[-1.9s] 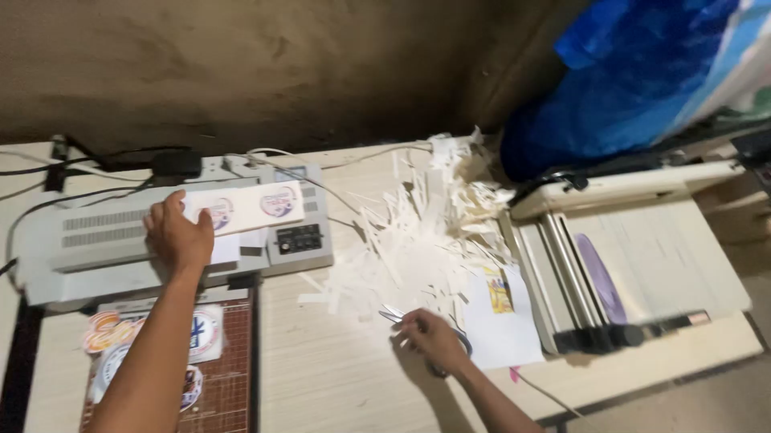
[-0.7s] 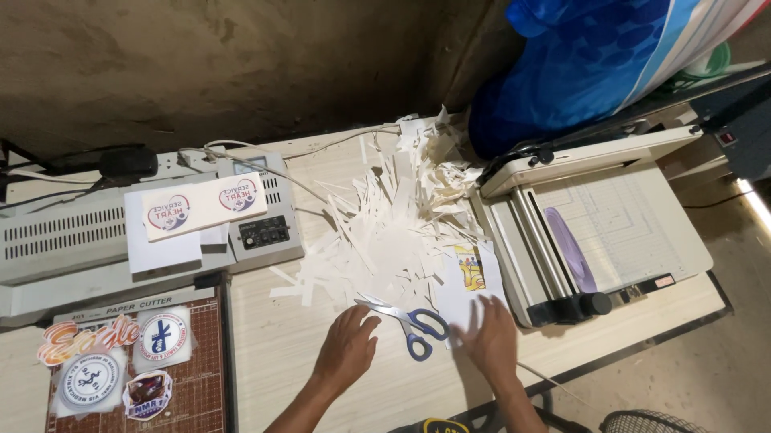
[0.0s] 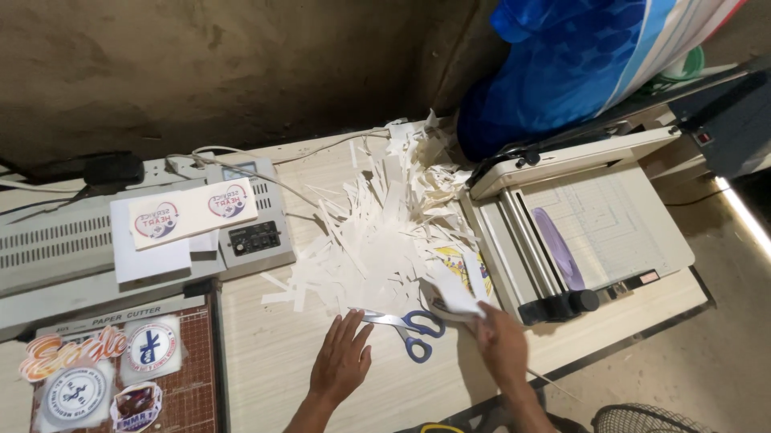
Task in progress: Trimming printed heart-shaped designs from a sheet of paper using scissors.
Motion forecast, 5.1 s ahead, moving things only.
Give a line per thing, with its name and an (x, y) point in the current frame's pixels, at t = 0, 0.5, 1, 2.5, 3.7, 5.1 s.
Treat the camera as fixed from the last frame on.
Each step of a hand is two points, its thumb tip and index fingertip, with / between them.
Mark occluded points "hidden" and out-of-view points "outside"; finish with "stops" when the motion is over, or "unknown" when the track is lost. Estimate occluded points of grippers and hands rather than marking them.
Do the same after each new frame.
blue-handled scissors: (405, 324) (405, 324) (405, 324) (405, 324) (405, 324) (423, 326)
white paper sheet with cut-out notch: (457, 292) (615, 196) (601, 233) stops
stack of yellow heart prints: (458, 267) (458, 267) (458, 267) (450, 258) (341, 325) (337, 316)
left hand: (368, 347)/(369, 325) (368, 344)/(367, 322) (366, 347)/(367, 324) (359, 348)/(361, 324) (320, 325)/(310, 319) (297, 306)/(291, 314)
right hand: (473, 321)/(480, 304) (630, 220)/(639, 217) (506, 269)/(526, 259) (450, 279)/(447, 274) (365, 360)/(348, 337) (417, 357)/(421, 343)

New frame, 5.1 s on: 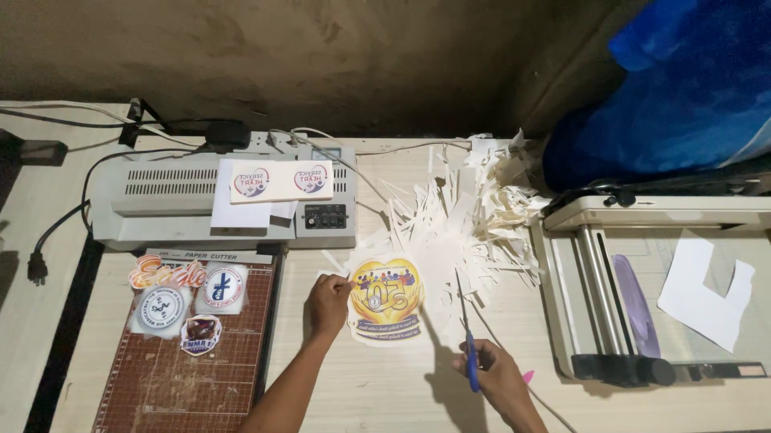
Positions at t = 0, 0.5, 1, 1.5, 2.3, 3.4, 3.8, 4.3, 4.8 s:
blue-handled scissors: (467, 337) (463, 336) (445, 313) (439, 314) (446, 325) (439, 245) (421, 233) (426, 312) (419, 328)
stack of yellow heart prints: (385, 301) (386, 295) (385, 297) (381, 295) (383, 295) (377, 315) stops
single yellow heart print: hidden hidden hidden hidden hidden (405, 314) (398, 306) (324, 254) (343, 259)
left hand: (353, 282)/(346, 288) (360, 281)/(350, 281) (354, 274)/(348, 278) (348, 276)/(343, 266) (353, 276)/(347, 276) (378, 345)/(392, 318) (393, 337)/(406, 318) (331, 282)/(345, 266) (353, 291)/(368, 274)
right hand: (454, 364)/(461, 352) (447, 361)/(455, 351) (430, 337)/(437, 330) (425, 335)/(431, 331) (430, 347)/(437, 344) (436, 283)/(438, 261) (424, 265)/(423, 244) (405, 345)/(413, 327) (398, 364)/(406, 348)

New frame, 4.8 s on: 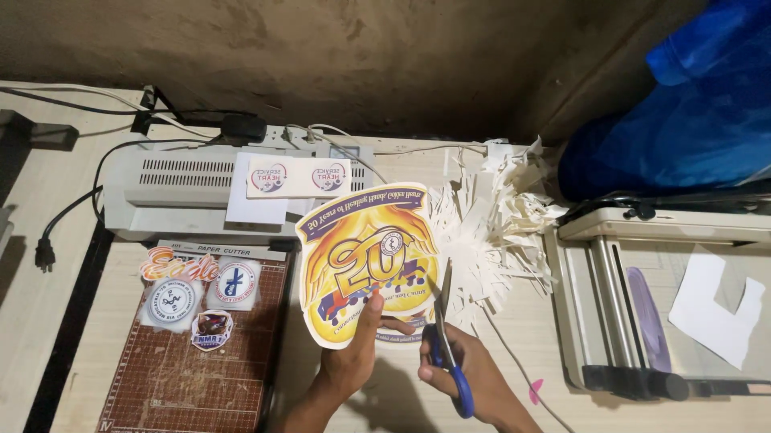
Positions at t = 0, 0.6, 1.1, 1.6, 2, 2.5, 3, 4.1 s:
blue-handled scissors: (442, 337) (445, 340) (446, 340) (460, 340) (462, 340) (464, 338) (471, 342) (482, 337)
single yellow heart print: (369, 265) (367, 268) (366, 270) (381, 279) (382, 283) (380, 283) (390, 294) (407, 320)
left hand: (379, 297)/(393, 280) (384, 301)/(400, 285) (380, 305)/(395, 301) (391, 316)/(402, 311) (392, 320)/(400, 308) (296, 339)/(339, 293) (355, 305)/(371, 300) (380, 341)/(386, 309)
right hand: (418, 372)/(425, 356) (421, 368)/(430, 368) (425, 368)/(435, 370) (435, 374)/(442, 361) (439, 376)/(444, 358) (445, 373)/(447, 359) (450, 378)/(452, 364) (449, 368)/(445, 341)

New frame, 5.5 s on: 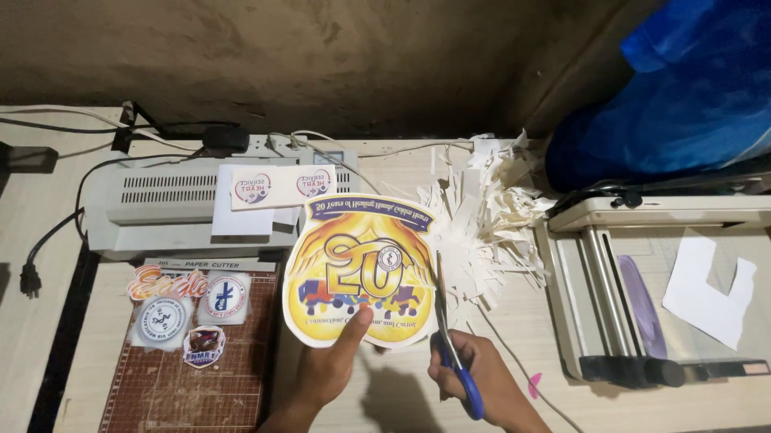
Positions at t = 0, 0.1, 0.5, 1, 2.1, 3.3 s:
blue-handled scissors: (445, 337) (443, 336) (443, 343) (442, 344) (458, 344) (470, 342)
single yellow heart print: (361, 271) (363, 272) (365, 279) (367, 283) (371, 291) (377, 319)
left hand: (365, 313)/(371, 295) (367, 313)/(373, 307) (366, 314)/(369, 297) (369, 322)/(376, 319) (362, 333)/(364, 319) (357, 287)/(340, 318)
right hand: (428, 372)/(436, 369) (427, 372)/(434, 368) (425, 375)/(434, 377) (420, 376)/(432, 377) (442, 376)/(454, 377) (461, 385)/(471, 373)

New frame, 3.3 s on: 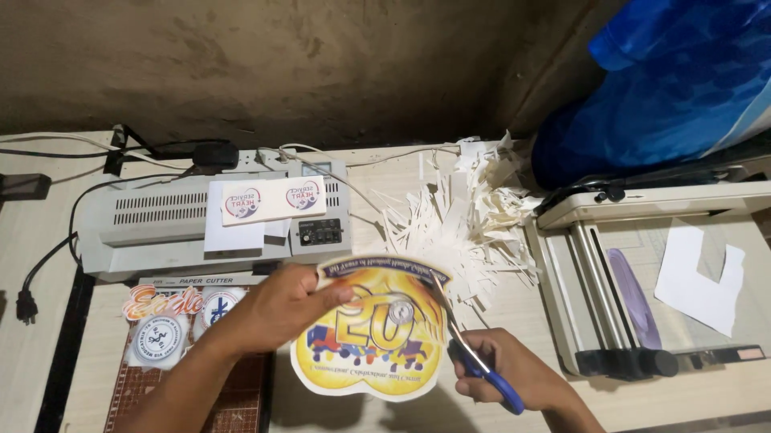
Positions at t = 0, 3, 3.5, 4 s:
blue-handled scissors: (464, 345) hidden hidden (491, 360)
single yellow heart print: (371, 325) (482, 354) (450, 351) (400, 351)
left hand: (350, 294)/(335, 325) (414, 365)/(411, 365) (381, 335)/(376, 346) (348, 304)/(363, 304)

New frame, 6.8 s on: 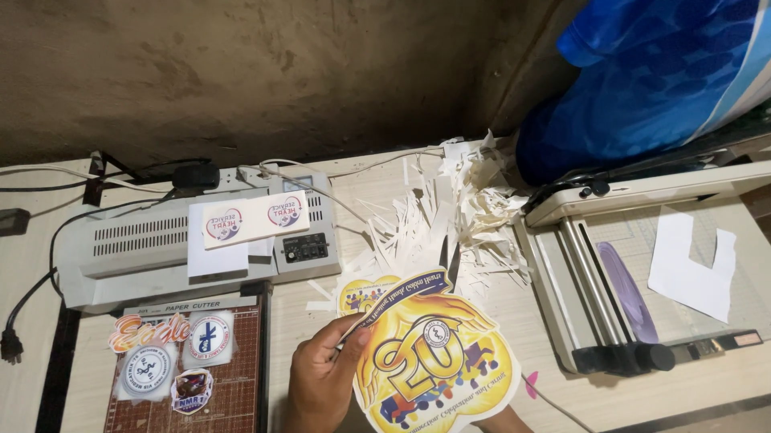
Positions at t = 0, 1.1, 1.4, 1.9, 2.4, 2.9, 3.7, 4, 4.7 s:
blue-handled scissors: (451, 262) (471, 287) (458, 289) (426, 346) stops
single yellow heart print: (424, 356) (370, 298) (376, 287) (336, 275) (341, 281) (339, 283) (339, 284) (339, 285) (331, 284)
left hand: (366, 334)/(371, 320) (359, 327)/(370, 300) (364, 316)/(376, 317) (326, 314)/(345, 306) (335, 322)/(356, 313) (334, 324)/(353, 314) (334, 325)/(354, 315) (335, 326)/(355, 318) (324, 324)/(346, 314)
right hand: outside/(429, 413) (437, 305)/(447, 296) (432, 305)/(440, 297) (406, 378)/(412, 373) (403, 374)/(410, 369) (404, 375)/(408, 369) (403, 376)/(408, 370) (403, 376)/(409, 372) (414, 373)/(426, 379)

